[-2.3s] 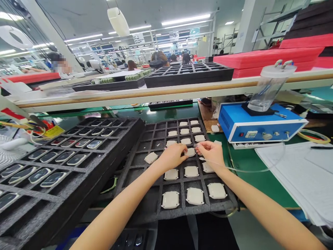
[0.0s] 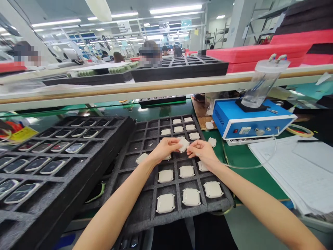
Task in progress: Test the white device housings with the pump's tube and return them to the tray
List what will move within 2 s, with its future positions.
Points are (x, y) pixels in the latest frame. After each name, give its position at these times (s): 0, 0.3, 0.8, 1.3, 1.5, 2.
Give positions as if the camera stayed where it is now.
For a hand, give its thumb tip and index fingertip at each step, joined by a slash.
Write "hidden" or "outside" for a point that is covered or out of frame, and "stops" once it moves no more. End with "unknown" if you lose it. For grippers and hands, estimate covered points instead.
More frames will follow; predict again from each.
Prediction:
white device housing: (183, 145) (183, 153) (162, 161) stops
white device housing: (142, 159) (142, 159) (144, 160) (133, 158) (119, 192) (153, 242)
clear pump tube: (248, 167) (250, 172) (233, 168) (227, 165) (229, 178) (224, 197)
left hand: (183, 146)/(185, 146) (186, 152)/(186, 151) (145, 161)/(139, 159) (135, 163)/(137, 160) (115, 201)/(127, 186) outside/(157, 233)
right hand: (188, 146)/(191, 148) (193, 142)/(195, 145) (152, 146)/(154, 146) (143, 140)/(145, 141) (146, 167)/(149, 168) outside

